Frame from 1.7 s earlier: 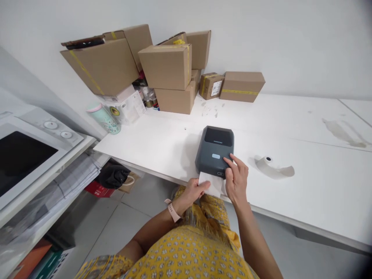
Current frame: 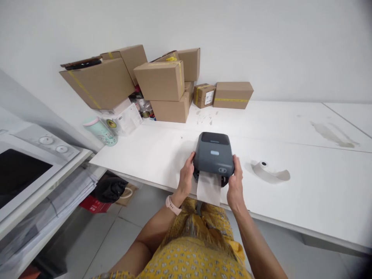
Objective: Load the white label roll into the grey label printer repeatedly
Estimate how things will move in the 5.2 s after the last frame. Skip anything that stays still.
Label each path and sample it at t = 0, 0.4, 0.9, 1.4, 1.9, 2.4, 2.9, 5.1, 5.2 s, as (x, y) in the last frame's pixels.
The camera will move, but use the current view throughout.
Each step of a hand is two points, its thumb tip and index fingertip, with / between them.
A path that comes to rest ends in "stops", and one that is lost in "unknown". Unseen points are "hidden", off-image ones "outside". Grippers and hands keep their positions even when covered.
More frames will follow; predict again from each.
grey label printer: (214, 156) (213, 150) (214, 146) (213, 144) (214, 157) (215, 155) (213, 145) stops
large white label roll: hidden (211, 154) (208, 154) (217, 152) (246, 170) (242, 170) stops
small white label roll: (263, 167) (263, 167) (263, 167) (263, 167) (263, 167) hidden hidden (210, 155) (210, 155)
left hand: (190, 163)/(193, 152) (195, 157)/(195, 154) (199, 156)/(198, 154) (198, 156)/(198, 154) (200, 159)/(200, 153) (198, 156)/(198, 156) (197, 156)/(199, 154) (198, 156)/(195, 145) (199, 155)/(195, 140)
right hand: (231, 175)/(237, 156) (231, 118)/(243, 99) (206, 154)/(205, 143) (218, 163)/(213, 139) (241, 177)/(245, 159) (245, 168)/(256, 146) (231, 116)/(241, 97) (210, 158)/(208, 154) (211, 159)/(210, 155)

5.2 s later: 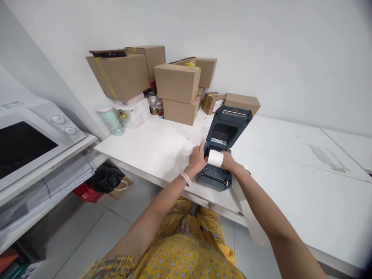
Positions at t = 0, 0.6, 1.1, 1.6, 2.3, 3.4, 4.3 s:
grey label printer: (220, 148) (221, 148) (221, 148) (221, 148) (220, 148) (219, 161) (218, 162)
left hand: (206, 157)/(204, 142) (209, 174)/(218, 171) (213, 183)/(218, 178) (212, 184)/(217, 180) (212, 188)/(216, 186) (212, 186)/(214, 171) (217, 184)/(212, 194)
right hand: (215, 162)/(215, 159) (211, 161)/(210, 158) (210, 162)/(209, 158) (209, 161)/(208, 159) (258, 103)/(247, 104) (228, 175)/(239, 164) (229, 183)/(228, 172)

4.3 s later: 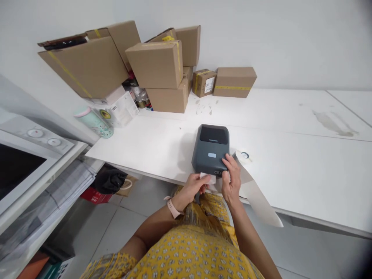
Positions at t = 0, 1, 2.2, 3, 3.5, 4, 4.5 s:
grey label printer: (212, 150) (212, 150) (214, 135) stops
large white label roll: (244, 158) (244, 158) (244, 158) (244, 158) (244, 158) (245, 158) (229, 145)
small white label roll: hidden hidden (210, 153) (238, 139) (271, 166) stops
left hand: (211, 175)/(208, 186) (194, 164)/(191, 153) (202, 148)/(197, 134) (196, 148)/(196, 136) stops
right hand: (225, 172)/(223, 160) (215, 162)/(212, 157) (218, 129)/(212, 126) (237, 143)/(232, 133) (266, 167)/(277, 157) (240, 164)/(250, 152) (223, 154)/(222, 137)

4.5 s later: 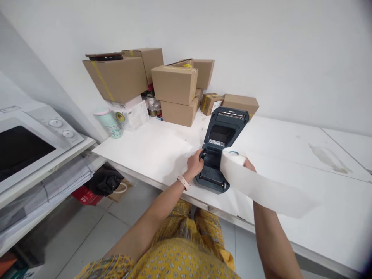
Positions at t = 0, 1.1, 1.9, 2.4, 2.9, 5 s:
grey label printer: (218, 149) (218, 149) (219, 148) (218, 149) (219, 148) (216, 157)
large white label roll: (232, 162) (214, 159) stops
left hand: (201, 160)/(203, 150) (200, 160)/(203, 150) (228, 160)/(226, 167) (229, 186)/(223, 174) (227, 203)/(223, 176) (226, 178)/(236, 167)
right hand: (226, 170)/(226, 154) (233, 136)/(235, 125) (240, 101)/(232, 109) (241, 101)/(232, 109) (244, 104)/(232, 111) (212, 177)/(206, 168)

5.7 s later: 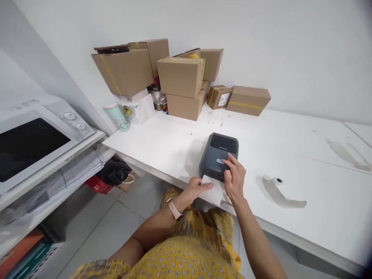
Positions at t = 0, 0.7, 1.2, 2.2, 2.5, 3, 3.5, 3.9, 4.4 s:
grey label printer: (220, 157) (220, 155) (221, 156) (223, 155) (225, 149) (225, 143) stops
large white label roll: (220, 152) (220, 152) (220, 152) (220, 152) (220, 152) (220, 152) (218, 151) (218, 152) (263, 149)
left hand: (214, 182)/(210, 189) (215, 184)/(212, 189) (207, 178)/(206, 180) (204, 163)/(203, 152) (207, 142)/(207, 134) (207, 152)/(206, 143) (206, 153)/(210, 148) stops
right hand: (227, 170)/(222, 161) (225, 164)/(219, 164) (237, 180)/(243, 168) (237, 178)/(243, 164) (247, 147)/(257, 132) (252, 116)/(274, 101) (214, 154)/(213, 140) (215, 158)/(213, 138) (260, 152)/(259, 137)

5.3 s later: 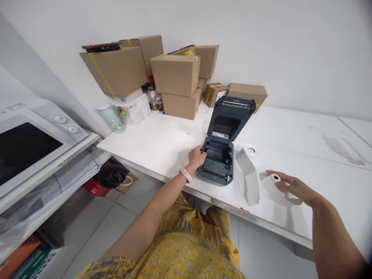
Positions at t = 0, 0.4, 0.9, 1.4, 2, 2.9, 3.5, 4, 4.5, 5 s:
small white label roll: (274, 181) (247, 167) (217, 152) (217, 156) (213, 157) stops

